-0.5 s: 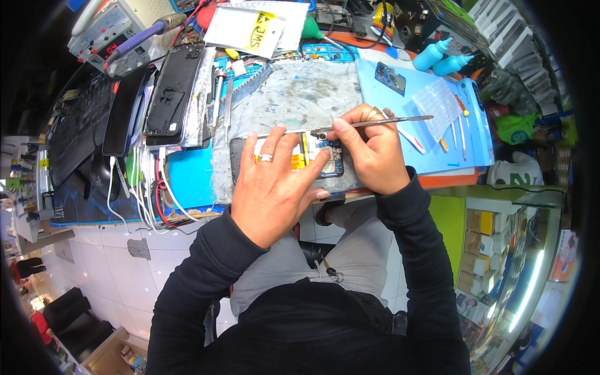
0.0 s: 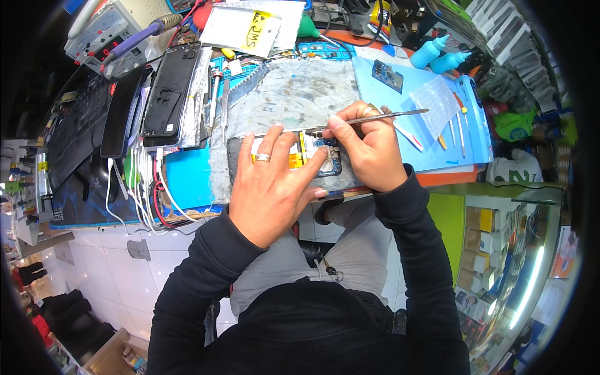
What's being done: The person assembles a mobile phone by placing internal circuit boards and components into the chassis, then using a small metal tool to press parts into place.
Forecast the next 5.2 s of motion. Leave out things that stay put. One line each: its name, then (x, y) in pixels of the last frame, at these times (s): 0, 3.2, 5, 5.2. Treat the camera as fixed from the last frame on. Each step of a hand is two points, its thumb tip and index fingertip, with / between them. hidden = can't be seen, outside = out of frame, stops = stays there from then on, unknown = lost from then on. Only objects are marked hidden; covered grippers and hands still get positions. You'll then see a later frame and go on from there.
right hand: (333, 122)/(334, 129) (336, 119)/(338, 124) (335, 117)/(337, 124) (341, 112)/(340, 121)

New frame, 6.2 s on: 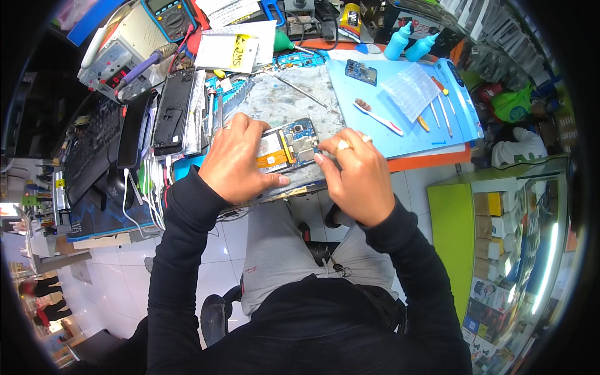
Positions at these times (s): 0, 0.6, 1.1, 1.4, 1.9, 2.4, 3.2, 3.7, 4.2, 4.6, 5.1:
opened smartphone with exposed circuit board: (272, 151) (282, 200) (284, 245) (287, 252) (287, 254) (293, 255) (296, 257) (298, 261) stops
left hand: (279, 180)/(266, 125) (305, 227)/(272, 174) (304, 262)/(277, 227) (304, 263)/(279, 235) (305, 267)/(280, 236) (309, 267)/(286, 240) (314, 270)/(294, 238) (318, 267)/(295, 243) (318, 266)/(294, 243) (318, 267)/(295, 244) (318, 271)/(300, 244)
right hand: (323, 158)/(325, 151) (312, 213)/(304, 187) (312, 250)/(306, 229) (311, 245)/(313, 237) (316, 246)/(315, 238) (319, 248)/(322, 241) (329, 245)/(329, 238) (329, 252)/(330, 246) (328, 257)/(324, 251) (333, 259)/(323, 253) (337, 257)/(326, 253)

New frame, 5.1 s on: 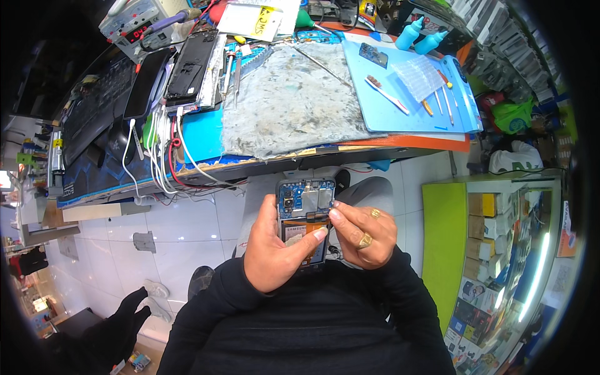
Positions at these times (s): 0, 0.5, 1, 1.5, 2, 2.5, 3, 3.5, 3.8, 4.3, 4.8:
right hand: (341, 223)/(333, 213) (337, 219)/(339, 208) (339, 215)/(341, 200) (337, 218)/(338, 206) (336, 219)/(337, 207) (335, 219)/(336, 209) (334, 219)/(336, 210) (333, 220)/(338, 216) (333, 216)/(337, 205) (323, 233)/(329, 188) (322, 231)/(327, 190)

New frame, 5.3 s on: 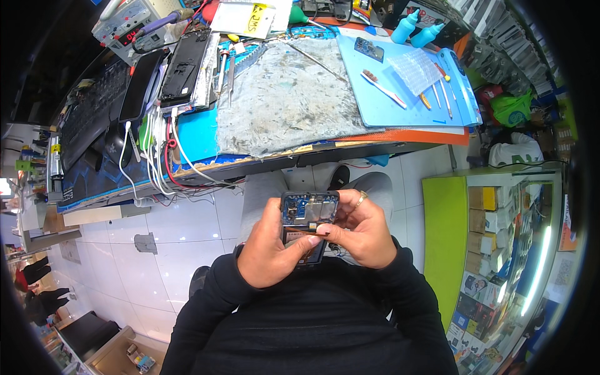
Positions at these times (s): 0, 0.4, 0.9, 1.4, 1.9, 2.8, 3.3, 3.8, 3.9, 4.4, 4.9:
left hand: (316, 236)/(302, 209) (316, 237)/(302, 209) (317, 238)/(302, 212) (315, 239)/(298, 212) (314, 239)/(297, 213) (315, 240)/(301, 206) (317, 236)/(307, 205) (316, 237)/(305, 209) (316, 237)/(306, 211) (315, 236)/(304, 202) (303, 222)/(298, 207)
right hand: (322, 229)/(321, 197) (322, 231)/(320, 207) (323, 229)/(320, 210) (321, 230)/(322, 217) (321, 232)/(319, 215) (317, 229)/(320, 212) (319, 223)/(322, 215) (317, 225)/(320, 214) (316, 224)/(319, 214) (324, 228)/(320, 203) (325, 227)/(321, 200)

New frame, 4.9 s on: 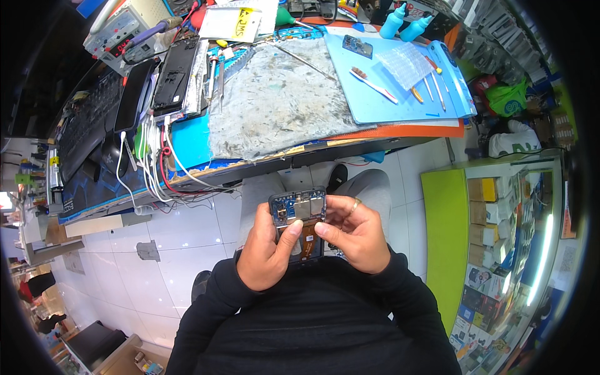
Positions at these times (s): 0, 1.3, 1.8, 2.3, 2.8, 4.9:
opened smartphone with exposed circuit board: (301, 228) (303, 236) (303, 236) (304, 240) (308, 246) (306, 253)
left hand: (298, 223)/(292, 208) (298, 226)/(298, 216) (300, 224)/(301, 216) (302, 230)/(301, 220) (304, 238)/(305, 228) (287, 239)/(293, 219)
right hand: (319, 227)/(315, 200) (321, 219)/(316, 206) (318, 213)/(314, 203) (318, 220)/(311, 206) (314, 229)/(312, 211) (307, 238)/(306, 225)

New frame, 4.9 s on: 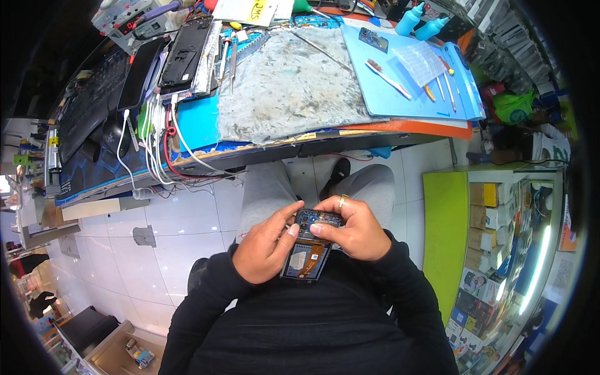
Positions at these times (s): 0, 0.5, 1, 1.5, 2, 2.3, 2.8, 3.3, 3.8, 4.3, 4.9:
opened smartphone with exposed circuit board: (310, 244) (308, 245) (308, 243) (307, 244) (308, 242) (308, 242) (284, 261) (283, 229) (281, 231) (284, 232) (288, 232)
left hand: (293, 228)/(299, 208) (292, 225)/(301, 207) (293, 232)/(299, 209) (293, 226)/(298, 211) (294, 233)/(298, 210) (285, 224)/(328, 227) (268, 247)/(285, 247) (266, 216)/(277, 216) (282, 220)/(287, 208) (290, 220)/(292, 207) (294, 220)/(298, 208)
right hand: (313, 228)/(312, 215) (312, 227)/(310, 215) (313, 223)/(310, 213) (311, 224)/(307, 215) (313, 221)/(308, 211) (319, 210)/(312, 197) (287, 225)/(277, 212) (302, 225)/(298, 222) (301, 232)/(295, 234) (307, 231)/(301, 235) (311, 231)/(305, 234)

